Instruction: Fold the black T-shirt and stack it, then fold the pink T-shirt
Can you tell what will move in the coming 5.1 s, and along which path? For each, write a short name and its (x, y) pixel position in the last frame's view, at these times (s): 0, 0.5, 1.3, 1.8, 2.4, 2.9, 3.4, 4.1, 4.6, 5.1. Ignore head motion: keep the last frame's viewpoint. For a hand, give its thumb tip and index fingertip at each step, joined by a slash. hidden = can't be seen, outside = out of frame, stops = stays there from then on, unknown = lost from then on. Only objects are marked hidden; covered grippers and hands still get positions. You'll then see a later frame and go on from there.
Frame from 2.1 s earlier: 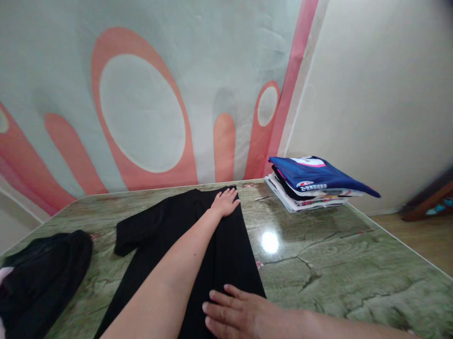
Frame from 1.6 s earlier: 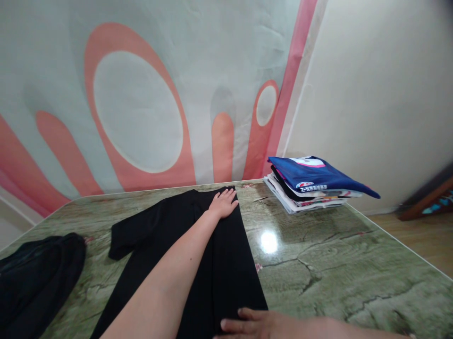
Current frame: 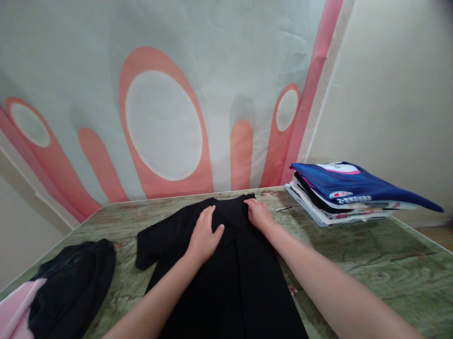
black T-shirt: (218, 266) (219, 259) (218, 263) (220, 260) (218, 257) (220, 259) (219, 258) stops
left hand: (221, 222)/(217, 205) (222, 211)/(218, 208) (219, 209)/(215, 201) (241, 216)/(241, 194) (234, 224)/(229, 229) (235, 230)/(231, 233) (240, 218)/(244, 212) (252, 235)/(249, 217) (243, 220)/(246, 211) (242, 195)/(237, 201)
right hand: (251, 207)/(244, 202) (250, 208)/(240, 203) (250, 209)/(242, 203) (250, 208)/(242, 203) (247, 200)/(244, 200) (236, 201)/(239, 202) (249, 188)/(244, 187) (256, 215)/(251, 215) (254, 215)/(253, 211) (254, 215)/(254, 211)

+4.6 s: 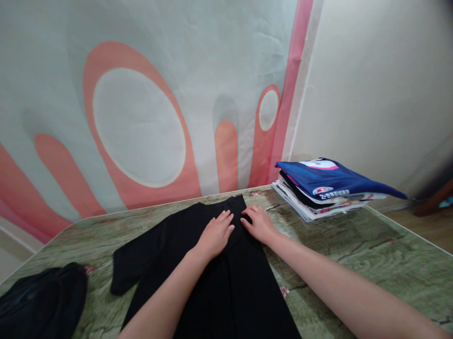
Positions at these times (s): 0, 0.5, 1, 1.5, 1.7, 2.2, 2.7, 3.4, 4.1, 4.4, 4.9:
left hand: (232, 226)/(234, 216) (230, 199)/(226, 205) (229, 197)/(232, 195) (241, 207)/(243, 200) (242, 208)/(244, 201) (240, 240)/(243, 224) (227, 246)/(228, 241) (222, 236)/(222, 233) (216, 253)/(227, 245) (212, 250)/(226, 244) (250, 259)/(243, 231)

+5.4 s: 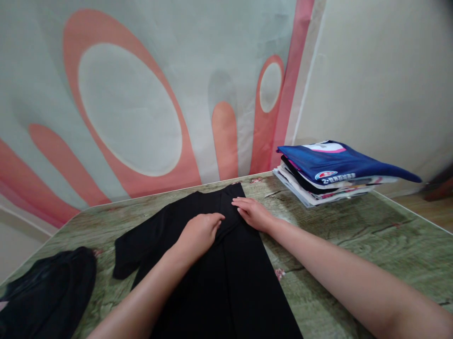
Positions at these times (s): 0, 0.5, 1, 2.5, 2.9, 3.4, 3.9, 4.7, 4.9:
black T-shirt: (208, 257) (209, 256) (207, 255) (209, 245) stops
left hand: (219, 226)/(226, 223) (225, 232)/(229, 233) (226, 230)/(230, 226) (240, 239)/(236, 216) (241, 237)/(235, 215) (237, 239)/(235, 217) (250, 226)/(245, 207) (237, 256)/(232, 225) (187, 274)/(187, 244)

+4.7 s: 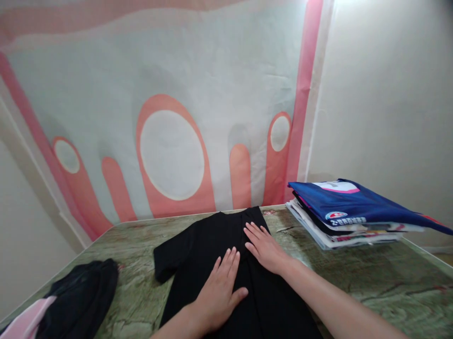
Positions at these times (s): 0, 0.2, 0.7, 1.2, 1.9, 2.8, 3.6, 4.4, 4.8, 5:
black T-shirt: (230, 276) (230, 276) (225, 284) (221, 288) (220, 290) (224, 289) (242, 292) (251, 289) (244, 299) (245, 300)
left hand: (246, 289)/(243, 255) (197, 299)/(200, 267) (164, 253)/(159, 254) (175, 245)/(179, 232) unknown
right hand: (247, 243)/(244, 229) (244, 251)/(240, 236) (245, 251)/(239, 242) (243, 254)/(236, 243) (243, 255)/(236, 245) (152, 261)/(164, 250) (226, 215)/(226, 216) (245, 233)/(243, 229) (241, 237)/(239, 234) (247, 241)/(242, 232)

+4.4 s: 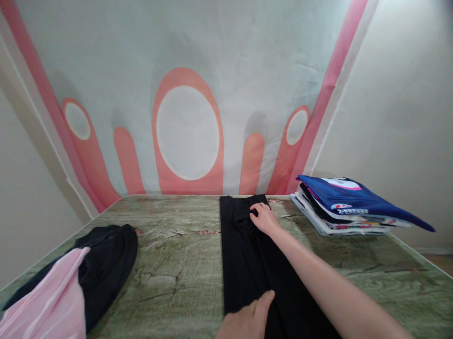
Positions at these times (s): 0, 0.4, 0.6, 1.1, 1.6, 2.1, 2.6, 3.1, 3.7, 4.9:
black T-shirt: (258, 259) (252, 265) (253, 266) (252, 265) (251, 264) (253, 264) stops
left hand: (258, 335)/(270, 297) outside/(254, 317) outside/(254, 318) outside/(252, 330) (248, 281)/(245, 254) (247, 283)/(241, 251) (240, 288)/(258, 287) (239, 290)/(256, 294) (253, 296)/(245, 254) (253, 302)/(266, 277)
right hand: (254, 215)/(252, 211) (250, 217)/(248, 215) (256, 221)/(252, 214) (266, 216)/(262, 213) (263, 218)/(251, 217) (262, 215)/(257, 207) (251, 218)/(251, 210) (258, 219)/(255, 216) (253, 218)/(250, 218) (244, 233)/(240, 234)

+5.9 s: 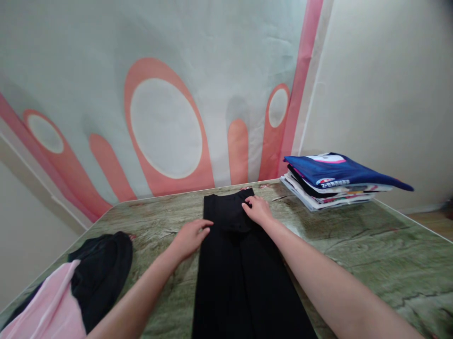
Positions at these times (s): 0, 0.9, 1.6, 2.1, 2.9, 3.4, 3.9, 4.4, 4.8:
black T-shirt: (239, 259) (236, 246) (236, 248) (238, 249) stops
left hand: (209, 230)/(214, 226) (212, 199)/(211, 199) (215, 196)/(214, 196) (215, 207)/(219, 205) (229, 227)/(237, 226) (220, 216)/(221, 217) (217, 218)/(213, 209) (227, 228)/(233, 228) (234, 236)/(234, 219)
right hand: (244, 205)/(246, 203) (243, 204)/(245, 204) (250, 200)/(247, 200) (249, 200)/(247, 201) (246, 207)/(252, 208) (227, 205)/(225, 206) (236, 213)/(229, 214) (238, 212)/(229, 213) (237, 210)/(230, 209)

